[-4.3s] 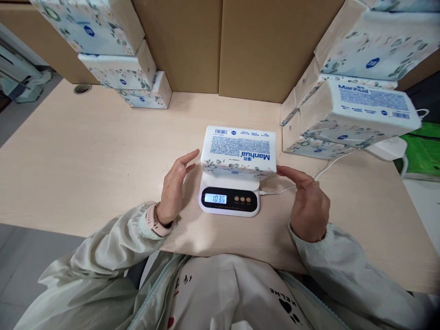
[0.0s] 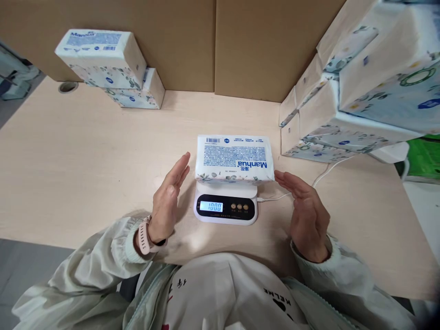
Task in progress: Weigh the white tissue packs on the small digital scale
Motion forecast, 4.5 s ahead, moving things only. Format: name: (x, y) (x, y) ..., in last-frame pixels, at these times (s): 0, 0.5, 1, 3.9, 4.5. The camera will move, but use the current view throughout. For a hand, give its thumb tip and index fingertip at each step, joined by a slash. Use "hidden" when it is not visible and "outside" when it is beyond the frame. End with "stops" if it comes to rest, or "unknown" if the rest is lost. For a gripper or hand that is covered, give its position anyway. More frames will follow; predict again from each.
white floral tissue pack: (103, 59) (103, 59) (103, 59) hidden (207, 45)
right hand: (300, 198)/(287, 175) (297, 197)/(280, 175) (297, 199)/(281, 175) (252, 77)/(222, 76) (266, 3)/(214, 24)

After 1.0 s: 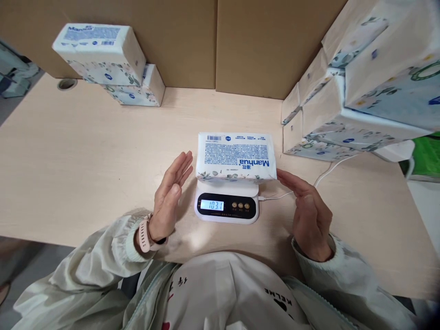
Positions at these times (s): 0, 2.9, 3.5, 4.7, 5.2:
white floral tissue pack: (101, 55) hidden (208, 38) (231, 165) (231, 165)
right hand: (299, 198)/(284, 173) (256, 70)/(224, 70) outside/(216, 14) (339, 191)/(320, 166) (332, 190)/(311, 166)

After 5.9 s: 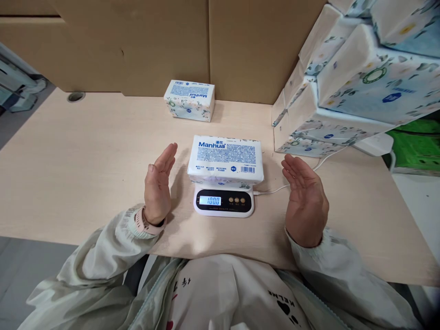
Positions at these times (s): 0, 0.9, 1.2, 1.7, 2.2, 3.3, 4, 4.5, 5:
white floral tissue pack: (225, 159) (225, 159) (225, 159) (225, 159) (225, 160) (417, 217) (393, 199) stops
white floral tissue pack: (190, 100) (190, 100) (190, 100) (190, 100) (190, 100) (190, 100) (190, 100) (187, 102) (213, 135)
left hand: (147, 161)/(175, 146) (147, 162)/(176, 148) (149, 161)/(178, 162) (151, 162)/(175, 169) (151, 162)/(183, 160) outside/(386, 197) (177, 89)/(188, 89) (147, 73)/(170, 91) (164, 136)/(202, 137)
right hand: (314, 178)/(292, 160) (310, 178)/(290, 162) (306, 178)/(288, 162) (303, 179)/(283, 163) (286, 183)/(271, 164) unknown

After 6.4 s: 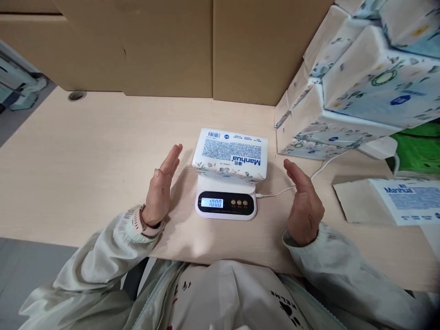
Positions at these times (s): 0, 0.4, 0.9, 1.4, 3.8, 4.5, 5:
white floral tissue pack: (415, 23) (415, 23) (415, 23) (415, 23) outside (242, 151) (234, 158)
right hand: (295, 192)/(291, 164) (295, 193)/(288, 165) (278, 198)/(280, 164) (276, 202)/(279, 165) unknown

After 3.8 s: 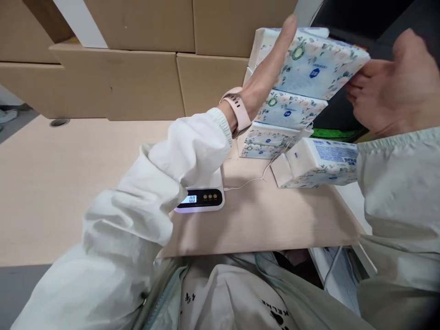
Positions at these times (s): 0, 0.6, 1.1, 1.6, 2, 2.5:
white floral tissue pack: (313, 64) (202, 150) (200, 159) stops
right hand: (422, 49)/(341, 75) (223, 170)/(229, 144) (231, 178)/(235, 154) (246, 177)/(243, 158) stops

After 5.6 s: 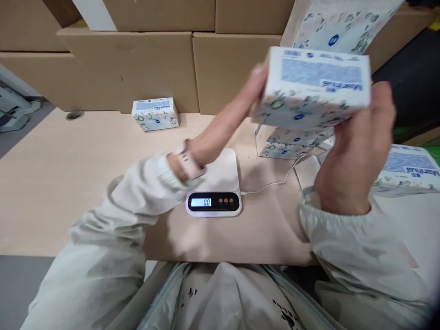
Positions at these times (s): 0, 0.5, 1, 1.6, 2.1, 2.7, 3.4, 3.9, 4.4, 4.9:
white floral tissue pack: hidden (214, 157) (215, 156) (215, 156) (215, 156) (215, 156) (215, 156) (215, 156) (215, 156) (208, 119)

